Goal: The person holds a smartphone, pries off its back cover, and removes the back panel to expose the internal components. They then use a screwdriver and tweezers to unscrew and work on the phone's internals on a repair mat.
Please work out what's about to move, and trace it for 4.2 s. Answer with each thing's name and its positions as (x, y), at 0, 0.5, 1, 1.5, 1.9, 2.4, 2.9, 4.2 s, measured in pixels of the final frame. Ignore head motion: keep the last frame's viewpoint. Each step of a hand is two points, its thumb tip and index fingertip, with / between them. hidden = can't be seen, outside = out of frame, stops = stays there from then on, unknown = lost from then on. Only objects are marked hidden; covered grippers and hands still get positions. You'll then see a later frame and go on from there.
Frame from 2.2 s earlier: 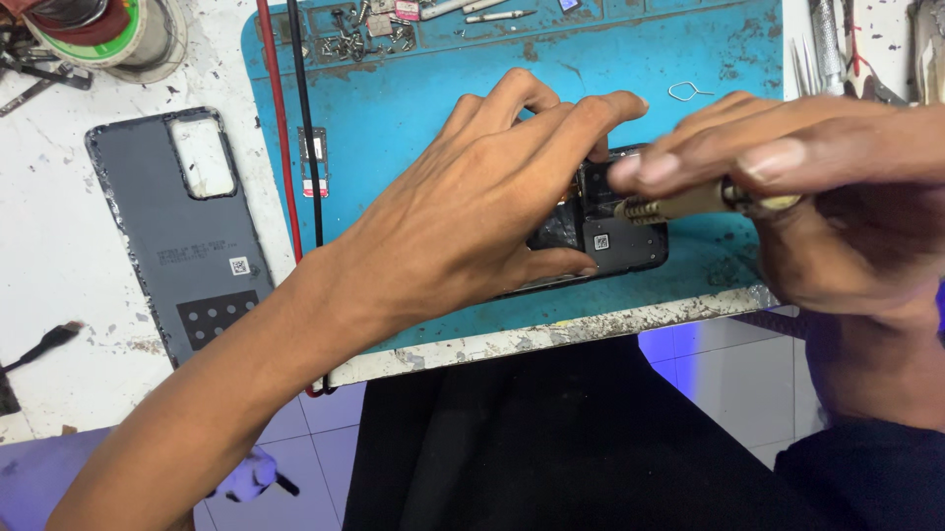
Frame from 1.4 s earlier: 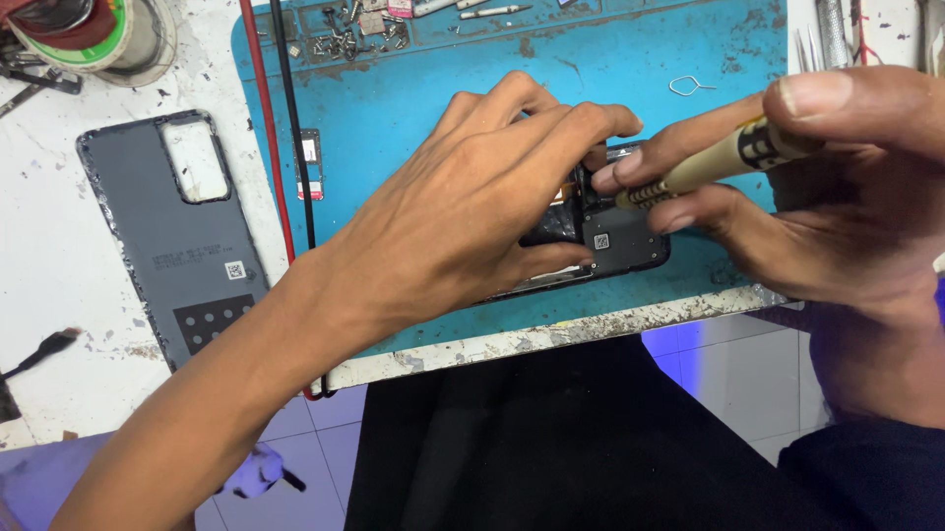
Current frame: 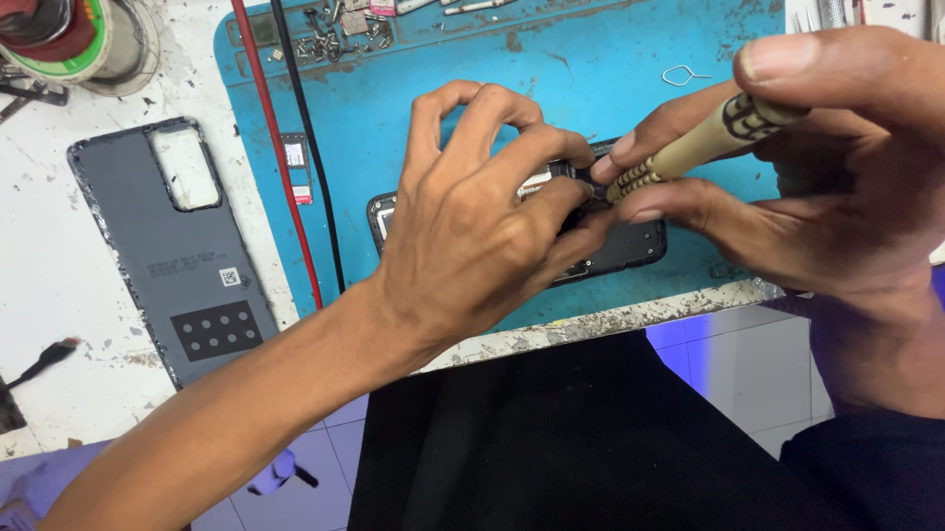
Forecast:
cream-handled screwdriver: (691, 149) (700, 142) (704, 129) (678, 217) (697, 217) (683, 161) (753, 119) (790, 79)
left hand: (608, 230)/(572, 199) (603, 242)/(595, 170) (564, 281)/(593, 175) (566, 280)/(584, 178) (566, 279)/(594, 168) (567, 280)/(582, 180) (574, 237)/(570, 203) (335, 165)/(296, 141)
right hand: (631, 187)/(713, 49) (644, 183)/(723, 65) (650, 173)/(678, 101) (680, 249)/(694, 235) (709, 214)/(701, 209) (679, 169)/(673, 121) (697, 146)/(675, 97) (757, 121)/(778, 48)

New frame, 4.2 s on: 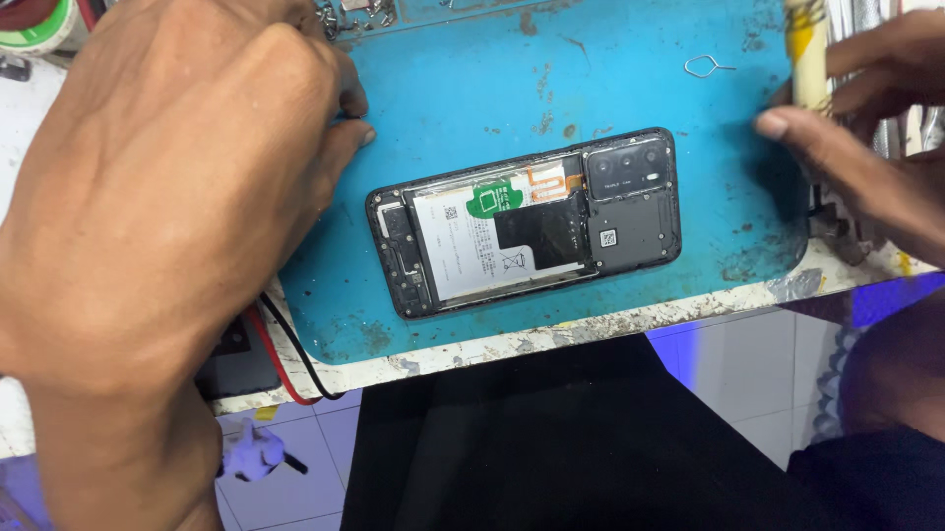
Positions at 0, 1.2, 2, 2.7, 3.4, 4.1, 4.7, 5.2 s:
opened black smartphone: (523, 223) (536, 224) (509, 209) (489, 230) (494, 254) stops
cream-handled screwdriver: (809, 74) hidden (802, 111) stops
metal tweezers: hidden hidden (810, 117) (794, 108) (862, 326) (725, 356) (773, 379) (768, 386)
left hand: (330, 155)/(289, 128) (543, 289)/(528, 189) (576, 264)/(566, 168) (548, 292)/(562, 157) (539, 345)/(621, 214) (566, 351)/(624, 236) (577, 349)/(611, 224) (578, 354)/(605, 220)
right hand: (768, 116)/(793, 41) (618, 192)/(589, 126) (823, 170)/(861, 135) (789, 148)/(829, 111) (818, 310)/(844, 286) (665, 318)/(692, 296) (697, 323)/(757, 311) (678, 327)/(741, 312)

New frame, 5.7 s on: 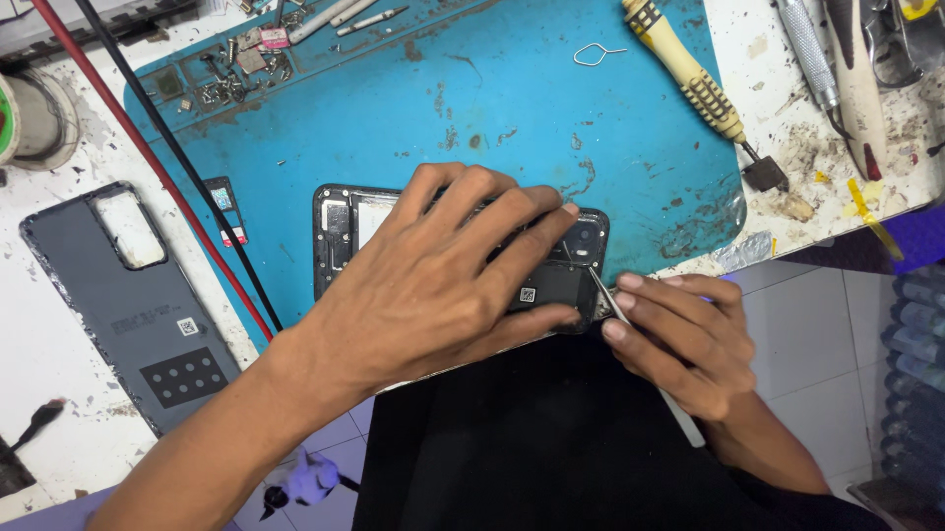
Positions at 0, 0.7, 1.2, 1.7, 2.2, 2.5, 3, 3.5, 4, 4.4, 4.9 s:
opened black smartphone: (459, 258) (456, 259) (498, 234) (486, 257) (486, 257) (486, 257) (486, 257) (486, 257) (476, 250) (474, 233) (469, 221)
metal tweezers: (650, 361) (746, 320) (705, 293) (759, 233) (747, 229) (741, 224) (738, 224) (737, 225) (678, 201) (673, 189) (850, 7)
black camera lens cover: (573, 240) (567, 243) (593, 228) (69, 209) (176, 210) (178, 226) (176, 238) (109, 258) stops
grey phone back cover: (131, 310) (131, 310) (131, 310) (131, 310) (131, 310) (166, 340) (165, 333) (143, 329) (114, 344) stops
left hand: (564, 324)/(557, 210) (558, 283)/(557, 209) (583, 262)/(595, 188) (96, 213)/(59, 179) (214, 215)/(157, 170) (228, 234)/(160, 177) (253, 265)/(158, 185) (199, 277)/(123, 249) (451, 344)/(414, 238) (498, 302)/(459, 180) (515, 291)/(465, 186)
right hand: (602, 327)/(605, 324) (615, 310)/(645, 298) (616, 234)/(686, 222) (695, 181)/(738, 180) (687, 181)/(723, 185) (663, 188)/(715, 188) (646, 196)/(703, 196) (642, 207)/(697, 203) (575, 344)/(651, 265) (583, 289)/(654, 228) (884, 21)/outside

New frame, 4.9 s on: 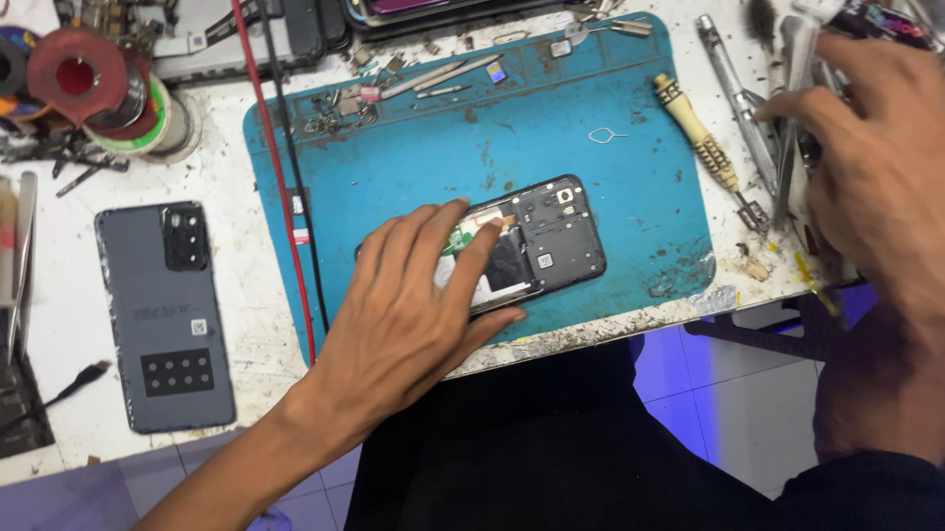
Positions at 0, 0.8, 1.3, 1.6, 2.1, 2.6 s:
cream-handled screwdriver: (700, 139) (738, 111) (646, 69) (573, 33) (547, 63) (578, 120)
metal tweezers: (790, 125) (710, 97) stops
left hand: (516, 321)/(485, 223) (519, 314)/(503, 226) (513, 315)/(543, 236) (519, 334)/(552, 251) (515, 342)/(554, 258) (527, 332)/(553, 258)
right hand: (818, 140)/(774, 115) (760, 144)/(780, 111) (682, 114)/outside (640, 124)/outside (624, 183)/(661, 73) (677, 204)/(684, 184)

